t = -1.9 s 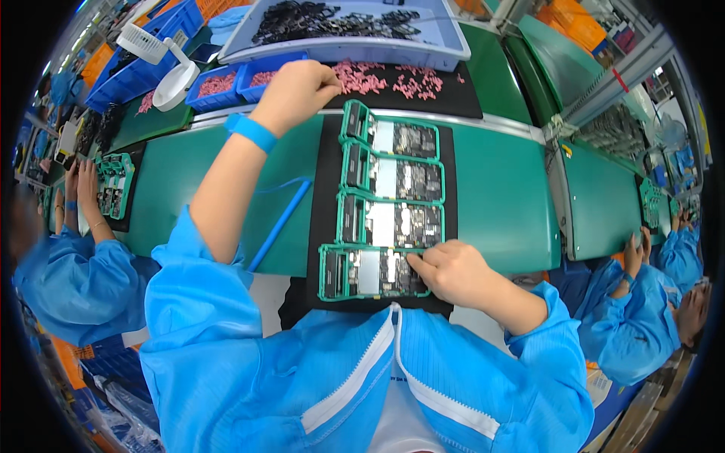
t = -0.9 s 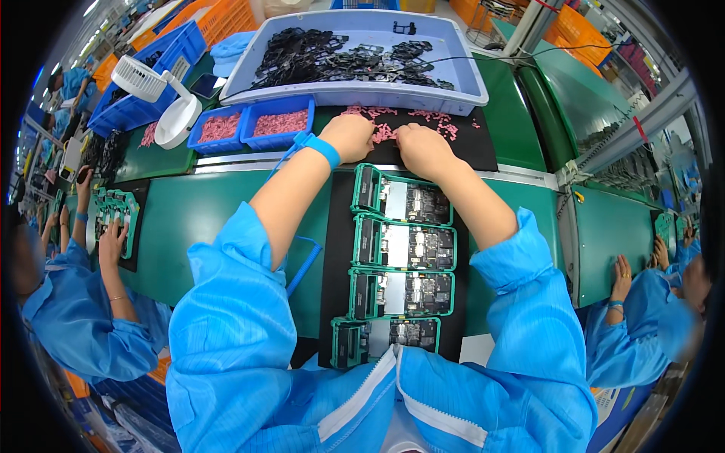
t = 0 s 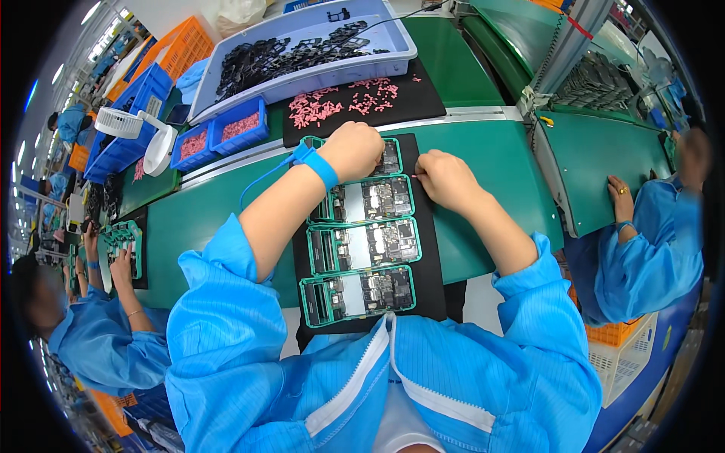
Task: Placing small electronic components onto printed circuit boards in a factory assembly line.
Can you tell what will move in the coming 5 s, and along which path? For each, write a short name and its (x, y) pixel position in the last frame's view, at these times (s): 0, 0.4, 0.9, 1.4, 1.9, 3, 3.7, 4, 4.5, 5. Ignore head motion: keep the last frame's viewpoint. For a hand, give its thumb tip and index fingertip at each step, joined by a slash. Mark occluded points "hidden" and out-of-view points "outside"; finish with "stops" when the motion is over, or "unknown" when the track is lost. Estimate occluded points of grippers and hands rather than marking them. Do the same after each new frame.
black tray with four green phone housings: (360, 232) (360, 232) (360, 232) (360, 232) (360, 232) (369, 227) (532, 184) (593, 177) (623, 170) (623, 170)
black tray with four green phone housings: (122, 249) (122, 249) (122, 249) (122, 249) (122, 249) (122, 249) (122, 249) (122, 249) (200, 242) (231, 255)
small pink component: (413, 177) (414, 178) (413, 180) (383, 209) hidden hidden hidden hidden hidden hidden
left hand: (371, 161)/(368, 161) (374, 163)/(373, 162) (361, 172)/(371, 170) (355, 184)/(364, 175) (230, 261)/(234, 249) (268, 273)/(252, 260) (280, 296)/(265, 279) (239, 295)/(230, 285) (150, 244)/(141, 252) (176, 258)/(172, 263)
right hand: (423, 175)/(424, 173) (424, 176)/(425, 177) (423, 178)/(423, 177) (390, 208)/(391, 205) (385, 214)/(388, 212) (393, 147)/(405, 150) (602, 196)/(599, 193) (624, 229)/(626, 219) (607, 191)/(618, 193) (315, 243)/(319, 215)

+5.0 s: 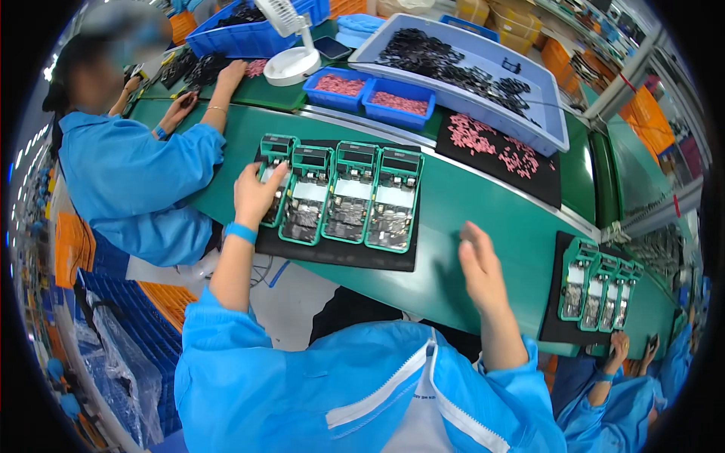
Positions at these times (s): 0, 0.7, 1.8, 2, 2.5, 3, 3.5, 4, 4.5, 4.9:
black tray with four green phone housings: (338, 202) (461, 260) (466, 245) stops
left hand: (285, 166)/(266, 168) (414, 365)/(418, 331) (535, 159)/(537, 158) (537, 164)/(538, 162) (536, 161)/(533, 160) (529, 181)/(527, 180) (525, 183)/(523, 182) (518, 194)/(516, 193) (511, 194)/(512, 194) (511, 193)/(510, 193)
right hand: (471, 246)/(477, 225) (532, 184)/(514, 191) (549, 181)/(548, 181) unknown

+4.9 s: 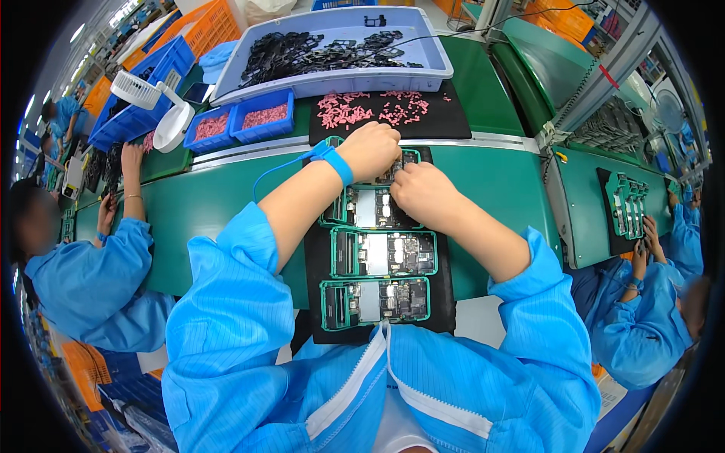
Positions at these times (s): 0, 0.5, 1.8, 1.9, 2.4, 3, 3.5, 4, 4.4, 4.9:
left hand: (388, 161)/(389, 162) (399, 117)/(399, 117) (404, 120)/(404, 118) (404, 121)/(403, 119) (403, 122)/(401, 119) (402, 121)/(401, 118) (412, 144)/(411, 143) (424, 238)/(423, 237) (424, 239)/(418, 239) (403, 255)/(405, 252)
right hand: (404, 198)/(406, 197) (420, 193)/(416, 188) (424, 114)/(424, 114) (423, 115)/(423, 115) (428, 119)/(429, 119) (445, 165)/(446, 166) (450, 170)/(449, 169) (450, 185)/(451, 184) (457, 224)/(457, 220) (418, 293)/(419, 292)

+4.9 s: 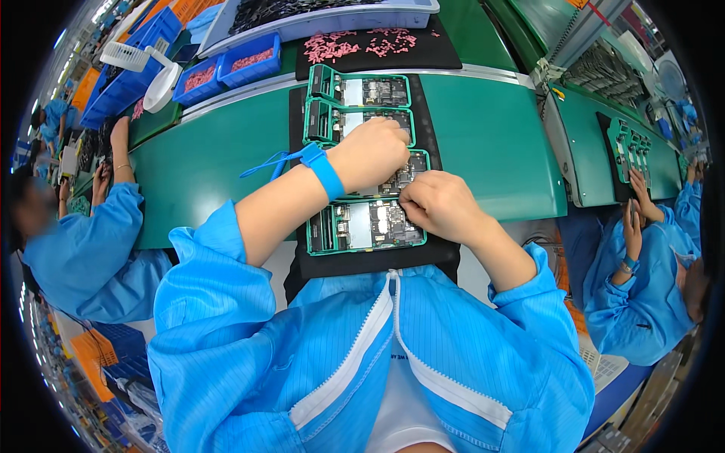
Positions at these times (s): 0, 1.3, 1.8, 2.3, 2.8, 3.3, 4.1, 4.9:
small pink component: hidden hidden hidden (383, 41) (421, 93) (428, 95) (428, 94) (398, 112)
left hand: (392, 164)/(393, 161) (376, 106)/(380, 104) (320, 44)/(322, 42) (333, 36)/(331, 36) (384, 80)/(385, 83) (389, 80)/(391, 84) (385, 81)/(387, 83) (379, 93)/(378, 92)
right hand: (410, 204)/(411, 201) (410, 81)/(405, 77) (357, 35)/(359, 34) (387, 40)/(390, 41) (428, 94)/(430, 93) (436, 96)/(435, 95) (436, 96)/(436, 96) (406, 114)/(407, 110)

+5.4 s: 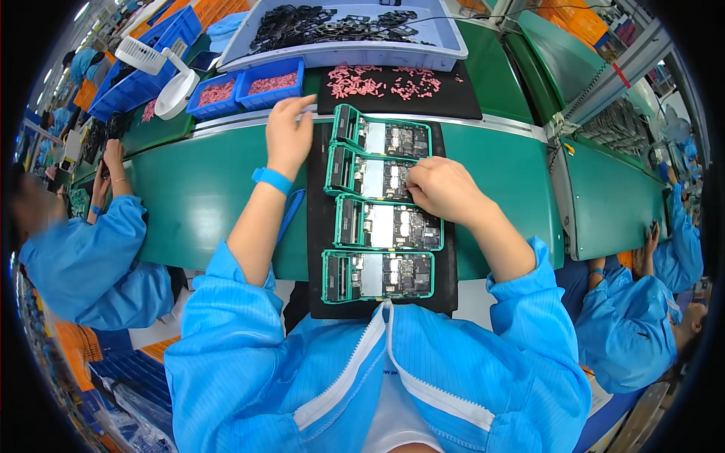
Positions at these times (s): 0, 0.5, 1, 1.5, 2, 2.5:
black tray with four green phone housings: (383, 204) (383, 204) (383, 204) (389, 205) (531, 197) (565, 205)
left hand: (307, 114)/(313, 100) (290, 131)/(292, 121) (292, 129)/(295, 121) (296, 129)/(297, 122) (297, 125)/(298, 119) (267, 116)/(282, 106)
right hand: (415, 189)/(417, 186) (421, 196)/(405, 190) (434, 132)/(440, 131) (436, 139)/(440, 130) (597, 202)/(607, 202) (611, 224)/(616, 226)

